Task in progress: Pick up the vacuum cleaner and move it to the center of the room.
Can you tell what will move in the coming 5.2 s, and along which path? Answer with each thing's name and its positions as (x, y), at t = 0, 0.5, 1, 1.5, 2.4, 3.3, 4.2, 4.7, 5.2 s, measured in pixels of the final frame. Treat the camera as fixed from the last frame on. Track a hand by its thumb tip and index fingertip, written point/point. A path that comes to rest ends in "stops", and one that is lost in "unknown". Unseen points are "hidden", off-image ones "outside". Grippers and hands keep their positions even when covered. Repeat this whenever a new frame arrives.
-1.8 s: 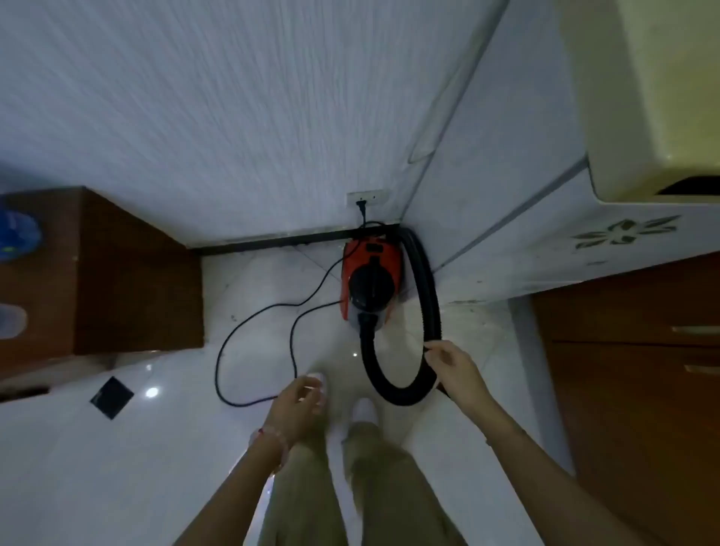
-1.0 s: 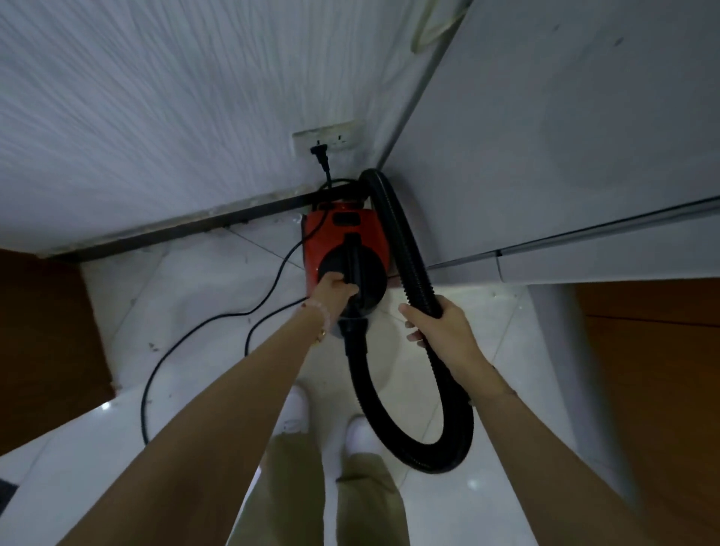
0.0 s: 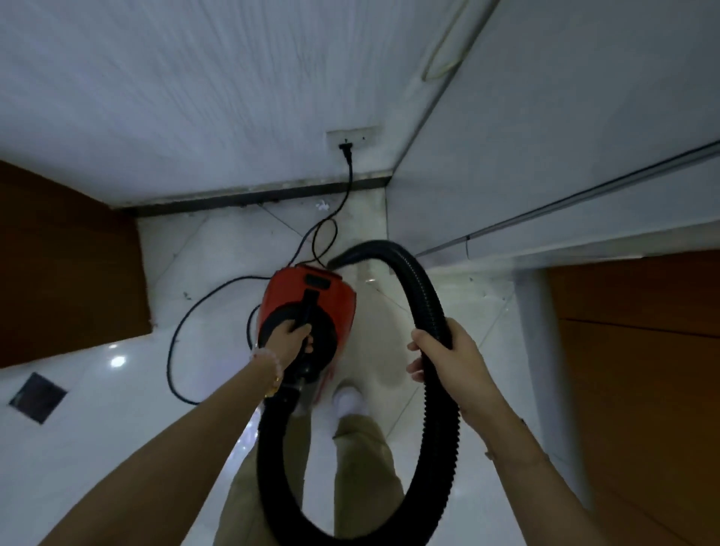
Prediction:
red canister vacuum cleaner: (306, 329) outside outside outside outside outside outside outside outside
black ribbed vacuum hose: (440, 394) outside hidden hidden hidden hidden hidden hidden hidden
left hand: (306, 329)/(310, 333) outside outside unknown
right hand: (412, 332)/(412, 326) outside/(370, 509) unknown

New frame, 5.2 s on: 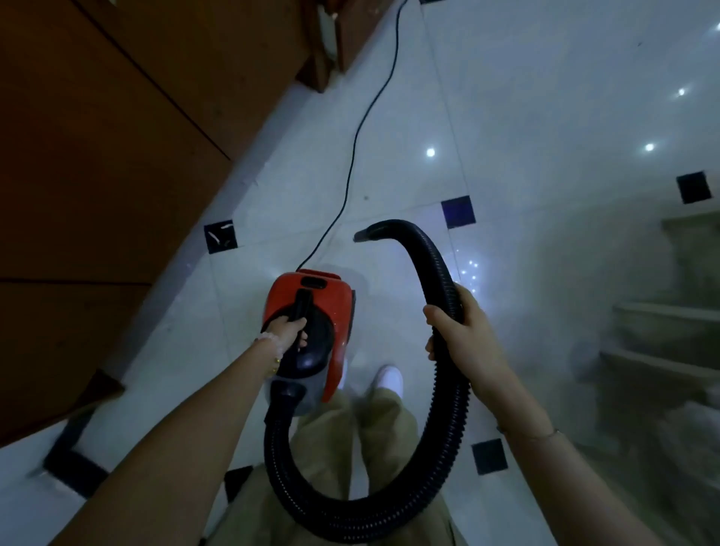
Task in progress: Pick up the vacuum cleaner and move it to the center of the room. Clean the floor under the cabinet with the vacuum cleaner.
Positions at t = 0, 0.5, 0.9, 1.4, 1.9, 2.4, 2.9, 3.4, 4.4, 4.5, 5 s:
black ribbed vacuum hose: (451, 388) (379, 439) (348, 447) (337, 445) (356, 407) (365, 393) (355, 398) (290, 400) (158, 464) (151, 465) (142, 457)
left hand: (302, 320)/(306, 328) (305, 342)/(306, 347) (294, 360)/(289, 358) (279, 380)/(283, 371) (311, 342)/(305, 324) (327, 344)/(313, 312) (331, 347)/(313, 330) (304, 409)/(307, 397) (180, 476)/(186, 490) (166, 479)/(176, 491) (161, 473)/(163, 475)
right hand: (425, 307)/(429, 287) (376, 379)/(379, 364) (347, 401)/(360, 380) (329, 399)/(338, 394) (348, 368)/(353, 368) (357, 363)/(358, 366) (347, 366)/(350, 368) (289, 370)/(281, 369) (124, 448)/(123, 429) (121, 447)/(120, 428) (113, 445)/(107, 424)

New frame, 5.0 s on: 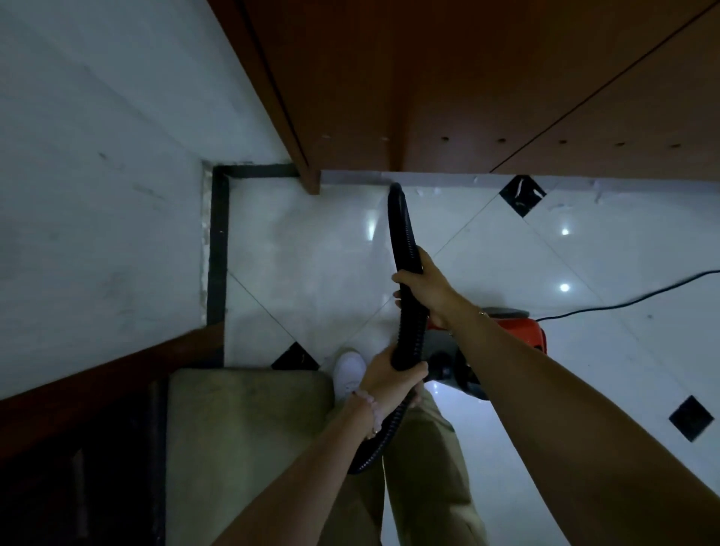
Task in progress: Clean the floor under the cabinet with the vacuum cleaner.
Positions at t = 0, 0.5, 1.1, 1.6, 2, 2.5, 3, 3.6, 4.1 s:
black ribbed vacuum hose: (412, 324) (407, 318) (412, 315) (385, 314) (384, 318) (391, 324) (429, 326) (448, 345) (443, 342)
left hand: (427, 367)/(422, 368) (427, 354)/(422, 356) (430, 349)/(423, 354) (408, 340)/(402, 348) (407, 344)/(401, 355) (412, 356)/(407, 358) (447, 360)/(437, 362) (468, 387)/(459, 386) (464, 379)/(455, 377)
right hand: (392, 277)/(397, 250) (381, 276)/(380, 246) (386, 274)/(389, 242) (356, 277)/(352, 239) (351, 285)/(344, 248) (361, 288)/(356, 259) (408, 283)/(410, 259) (427, 300)/(430, 274) (418, 296)/(419, 269)

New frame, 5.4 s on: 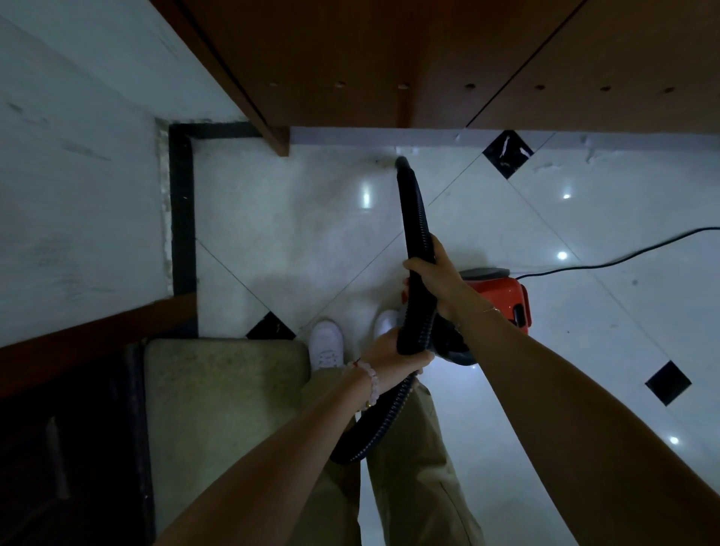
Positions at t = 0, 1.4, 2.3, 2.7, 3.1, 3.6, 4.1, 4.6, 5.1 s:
black ribbed vacuum hose: (420, 311) (418, 287) (438, 308) (441, 332) (458, 326) (499, 297) (506, 284) (523, 276) (558, 281)
left hand: (433, 352)/(425, 355) (436, 319)/(427, 322) (456, 345)/(444, 339) (448, 377)/(441, 373) (468, 371)/(449, 352) (506, 341)/(489, 322) (518, 322)/(496, 305) (530, 312)/(508, 295) (562, 320)/(541, 300)
right hand: (404, 264)/(410, 242) (401, 241)/(406, 214) (420, 258)/(424, 240) (433, 281)/(441, 269) (455, 278)/(462, 265) (492, 254)/(497, 238) (498, 241)/(505, 228) (519, 238)/(527, 222) (554, 243)/(561, 228)

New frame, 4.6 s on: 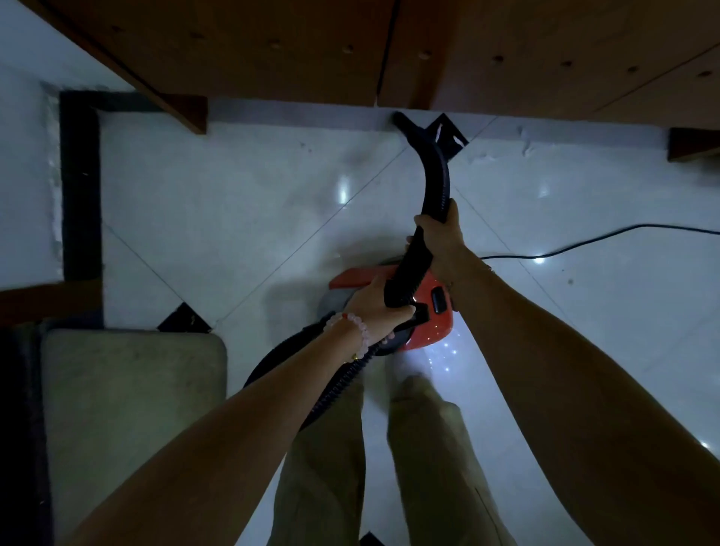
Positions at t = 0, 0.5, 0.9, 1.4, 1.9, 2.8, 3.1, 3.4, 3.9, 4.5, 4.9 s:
black ribbed vacuum hose: (415, 263) (451, 270) (458, 288) (442, 300) (454, 300) (479, 285) (475, 284) (467, 285) (416, 275) (479, 263) (499, 258)
left hand: (412, 302)/(397, 284) (445, 312)/(431, 290) (454, 332)/(438, 314) (430, 351)/(417, 326) (440, 347)/(430, 328) (478, 329)/(457, 314) (470, 331)/(451, 314) (465, 332)/(447, 317) (432, 320)/(413, 303) (483, 304)/(465, 286) (501, 302)/(480, 288)
right hand: (416, 223)/(426, 206) (453, 230)/(462, 214) (456, 244)/(466, 230) (440, 258)/(451, 241) (453, 253)/(465, 236) (481, 243)/(495, 224) (471, 243)/(482, 219) (459, 241)/(471, 217) (407, 225)/(413, 205) (477, 219)/(487, 203) (486, 219)/(490, 203)

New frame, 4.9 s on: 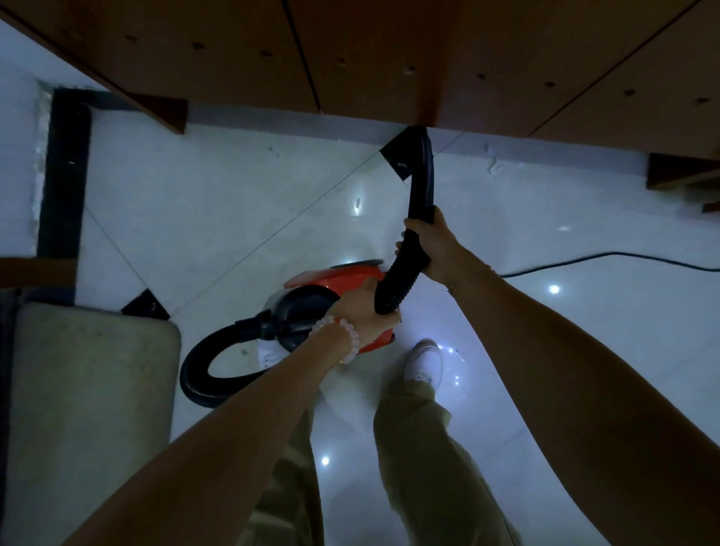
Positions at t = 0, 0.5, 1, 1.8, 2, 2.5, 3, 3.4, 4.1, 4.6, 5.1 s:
black ribbed vacuum hose: (407, 265) (427, 288) (482, 297) (515, 302) (515, 313) (515, 306) (516, 290) (527, 313) (604, 323) (568, 287) (556, 268)
left hand: (395, 307)/(383, 292) (420, 334)/(403, 316) (478, 344)/(461, 323) (513, 345)/(491, 322) (511, 356)/(490, 334) (512, 348)/(491, 326) (507, 330)/(491, 310) (519, 357)/(505, 340) (599, 369)/(578, 355) (561, 320)/(546, 304) (557, 303)/(548, 282)
right hand: (402, 225)/(410, 211) (423, 245)/(432, 233) (478, 251)/(488, 242) (519, 251)/(529, 235) (519, 265)/(529, 251) (522, 261)/(535, 247) (525, 248)/(537, 236) (526, 269)/(528, 264) (608, 283)/(615, 275) (577, 256)/(581, 249) (563, 224)/(563, 234)

